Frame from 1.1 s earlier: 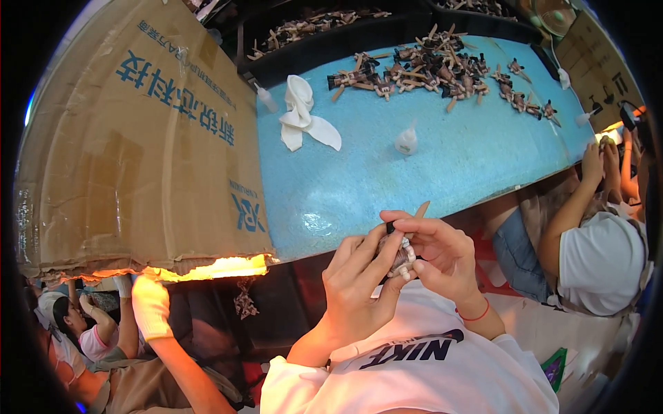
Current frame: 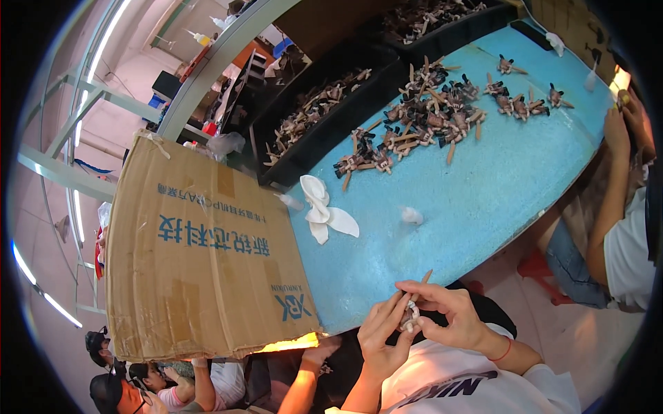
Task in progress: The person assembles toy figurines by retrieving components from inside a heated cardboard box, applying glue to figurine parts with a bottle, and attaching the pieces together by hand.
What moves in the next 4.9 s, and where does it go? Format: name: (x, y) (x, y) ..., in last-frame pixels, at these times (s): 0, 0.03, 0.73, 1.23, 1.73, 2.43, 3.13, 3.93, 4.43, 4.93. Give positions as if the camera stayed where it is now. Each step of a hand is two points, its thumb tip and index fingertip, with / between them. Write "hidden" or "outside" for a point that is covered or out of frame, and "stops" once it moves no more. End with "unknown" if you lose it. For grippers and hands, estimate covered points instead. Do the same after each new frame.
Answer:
left hand: (416, 323)/(406, 296) (417, 323)/(406, 297) (418, 320)/(408, 293) (388, 336)/(416, 296) (373, 318)/(413, 302) (371, 309)/(413, 296) (409, 334)/(419, 291) (287, 120)/(301, 117) (394, 304)/(389, 291) (296, 328)/(297, 323)
right hand: (418, 323)/(406, 285) (418, 324)/(406, 286) (420, 321)/(407, 280) (426, 332)/(437, 256) (425, 329)/(418, 299) (430, 315)/(421, 293) (442, 292)/(433, 271) (462, 275)/(456, 247) (459, 274)/(448, 253) (418, 305)/(403, 299)

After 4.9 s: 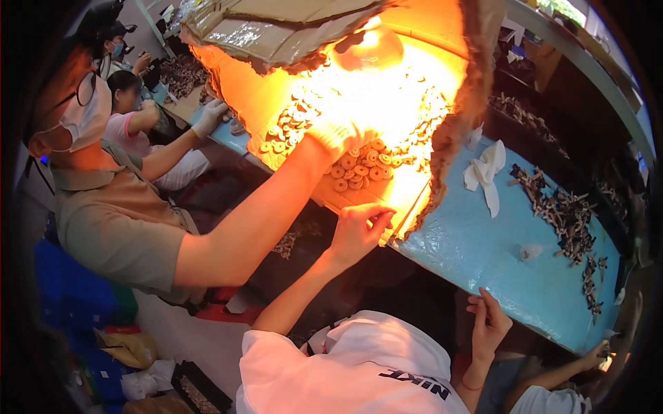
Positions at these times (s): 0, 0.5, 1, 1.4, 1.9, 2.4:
small tan round plastic part: hidden hidden hidden (351, 143) (417, 195) (476, 251)
left hand: (388, 215)/(392, 213) (388, 162)/(383, 163) (379, 132)/(374, 134) (349, 144)/(348, 141) (458, 262)/(464, 259) (464, 246)/(468, 243)
right hand: (482, 304)/(483, 290) (469, 303)/(466, 291) (468, 305)/(467, 294) (465, 306)/(464, 294) (455, 311)/(455, 300) (495, 316)/(499, 305)

